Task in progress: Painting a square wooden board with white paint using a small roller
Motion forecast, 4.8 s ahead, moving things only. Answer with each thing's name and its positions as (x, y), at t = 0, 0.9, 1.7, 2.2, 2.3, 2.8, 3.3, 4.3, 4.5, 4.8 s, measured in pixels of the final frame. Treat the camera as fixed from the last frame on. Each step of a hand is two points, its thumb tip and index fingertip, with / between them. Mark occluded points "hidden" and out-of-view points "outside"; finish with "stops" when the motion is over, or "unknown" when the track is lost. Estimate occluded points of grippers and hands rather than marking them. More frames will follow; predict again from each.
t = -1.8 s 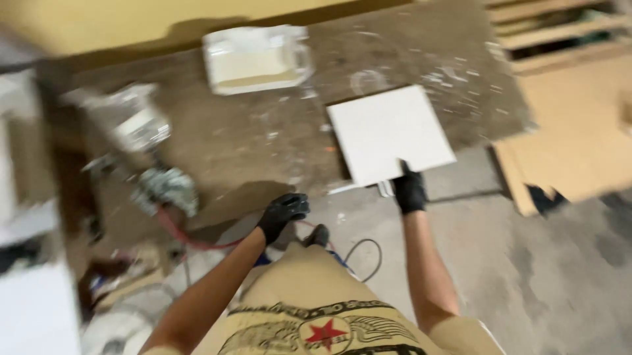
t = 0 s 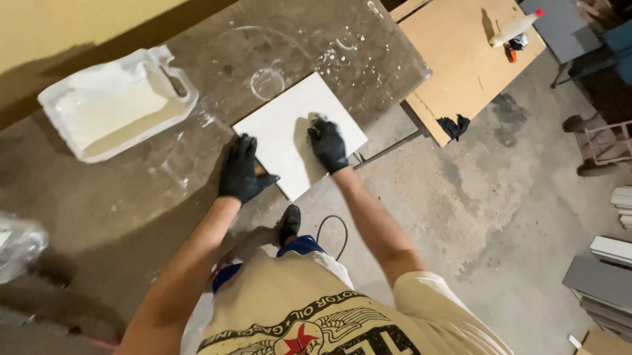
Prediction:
grey-green patterned rag: (317, 124) (257, 131) (315, 147) (321, 81) (295, 125) (265, 110) (263, 98) (275, 154) (315, 143) (309, 166)
left hand: (276, 173)/(256, 137) (273, 175)/(253, 138) (280, 175)/(258, 137) (279, 176)/(257, 136) (280, 173)/(255, 137) (281, 172)/(238, 136) (274, 167)/(234, 135) (255, 159)/(248, 136) (265, 166)/(247, 138) (267, 167)/(247, 137)
right hand: (299, 132)/(304, 126) (257, 140)/(255, 133) (339, 134)/(340, 122) (311, 93)/(311, 80) (302, 132)/(299, 120) (271, 118)/(270, 109) (254, 117)/(250, 108) (275, 166)/(271, 156) (302, 173)/(296, 164) (303, 176)/(301, 166)

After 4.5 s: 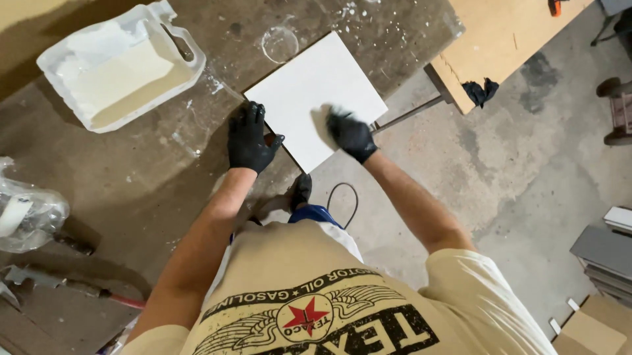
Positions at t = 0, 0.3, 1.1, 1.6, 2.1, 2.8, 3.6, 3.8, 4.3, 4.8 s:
grey-green patterned rag: (334, 112) (326, 136) (262, 114) (168, 225) stops
metal air blow gun with red hose: (38, 277) (38, 277) (38, 277) (38, 277) (38, 283) (383, 185) (367, 150) (373, 130) (394, 123) (373, 144)
left hand: (281, 138)/(262, 107) (283, 139)/(262, 106) (275, 140)/(234, 105) (180, 235)/(169, 220) (171, 284)/(165, 272) (313, 140)/(317, 120) (339, 134)/(342, 95) (346, 123)/(346, 83) (366, 85)/(359, 53) (346, 126)/(350, 89)
right hand: (319, 145)/(313, 136) (320, 147)/(318, 137) (254, 106)/(252, 98) (159, 194)/(157, 190) (90, 275)/(95, 260) (365, 178)/(368, 172) (354, 165)/(354, 150) (364, 141)/(363, 128) (382, 134)/(382, 123) (364, 155)/(363, 144)

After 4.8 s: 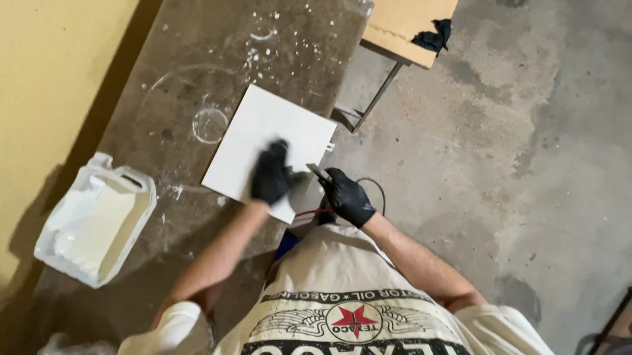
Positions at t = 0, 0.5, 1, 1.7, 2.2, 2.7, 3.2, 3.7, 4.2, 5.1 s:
metal air blow gun with red hose: (323, 176) (293, 193) (319, 166) (320, 187) (196, 278) outside outside hidden hidden hidden
small paint roller: outside outside outside outside outside outside (99, 339) (226, 215) (273, 172) (259, 178)
left hand: (299, 163)/(284, 131) (260, 191)/(232, 172) (274, 123)/(242, 100) (272, 185)/(231, 169) (270, 302)/(266, 294) outside outside outside (262, 210)/(257, 187) (250, 209)/(254, 189)
right hand: (325, 184)/(320, 173) (298, 203)/(291, 191) (321, 175)/(316, 167) (318, 195)/(313, 186) (195, 276)/(190, 270) outside outside/(148, 354) (233, 261)/(231, 259) (262, 219)/(260, 213) (296, 224)/(304, 236)

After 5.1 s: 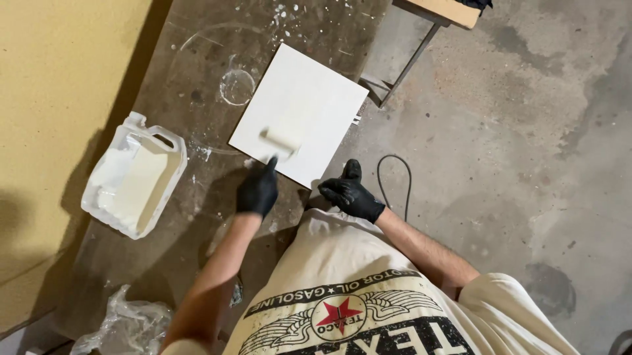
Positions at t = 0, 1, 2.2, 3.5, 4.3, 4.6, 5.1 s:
small paint roller: (281, 143) (291, 103) (243, 148) (124, 168) (136, 162) (131, 167) (122, 161)
left hand: (273, 173)/(277, 154) (282, 130)/(284, 114) (241, 183)/(229, 167) (150, 211)/(117, 217) (152, 206)/(118, 214) stops
right hand: (318, 187)/(326, 200) (329, 188)/(339, 201) (287, 197)/(285, 197) (144, 180)/(138, 173) (150, 175)/(145, 166) (145, 180)/(141, 171) (142, 176)/(139, 165)

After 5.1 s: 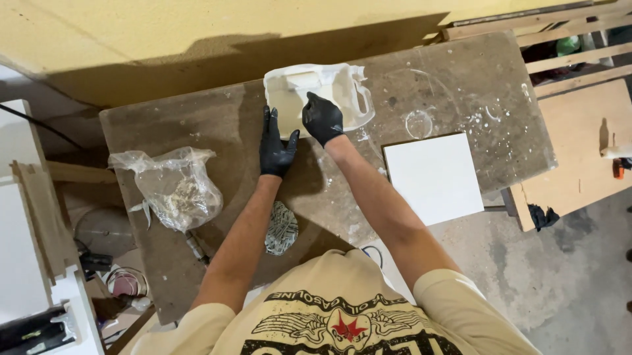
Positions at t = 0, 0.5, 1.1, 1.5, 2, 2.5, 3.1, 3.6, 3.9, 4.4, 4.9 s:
small paint roller: (303, 82) (306, 89) (307, 89) (303, 84) (306, 87) (305, 91) (400, 179) (415, 190) (429, 192) (411, 199) (459, 195)
left hand: (296, 131)/(275, 111) (296, 130)/(276, 110) (296, 130)/(275, 111) (297, 130)/(275, 110) (296, 130)/(274, 111) (295, 129)/(273, 110) (303, 145)/(283, 128) (387, 205)/(400, 191) (411, 200)/(421, 195) (397, 205)/(402, 198) (443, 200)/(445, 197)
right hand: (307, 106)/(309, 97) (306, 111)/(310, 100) (309, 108)/(309, 100) (308, 107)/(308, 99) (310, 108)/(310, 99) (307, 110)/(308, 101) (382, 199)/(379, 200) (413, 223)/(406, 222) (445, 277)/(434, 283) (454, 281)/(443, 275) (464, 284)/(449, 279)

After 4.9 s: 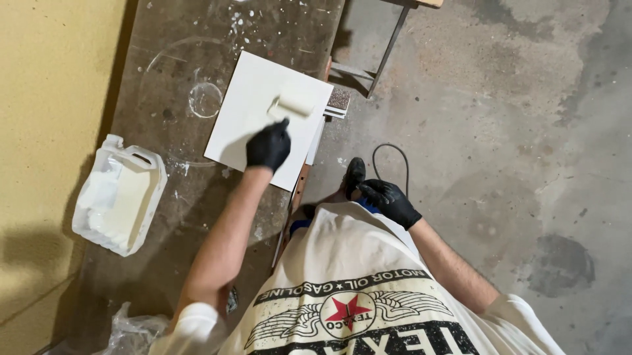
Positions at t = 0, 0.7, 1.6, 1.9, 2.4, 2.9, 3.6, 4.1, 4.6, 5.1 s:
small paint roller: (293, 106) (300, 113) (285, 174) (308, 96) (278, 151) (290, 174) (270, 169) (227, 157) (210, 147) (267, 171)
left hand: (283, 130)/(289, 120) (293, 138)/(298, 127) (276, 197)/(280, 182) (299, 121)/(303, 110) (277, 188)/(275, 171) (269, 207)/(264, 203) (209, 191)/(218, 193) stops
right hand: (360, 180)/(356, 182) (369, 178)/(366, 180) (367, 186)/(364, 189) (370, 186)/(366, 188) (330, 202)/(325, 198) (309, 197)/(305, 182) (293, 181)/(289, 173) (259, 171)/(252, 162) (239, 164)/(232, 152) (299, 192)/(292, 180)

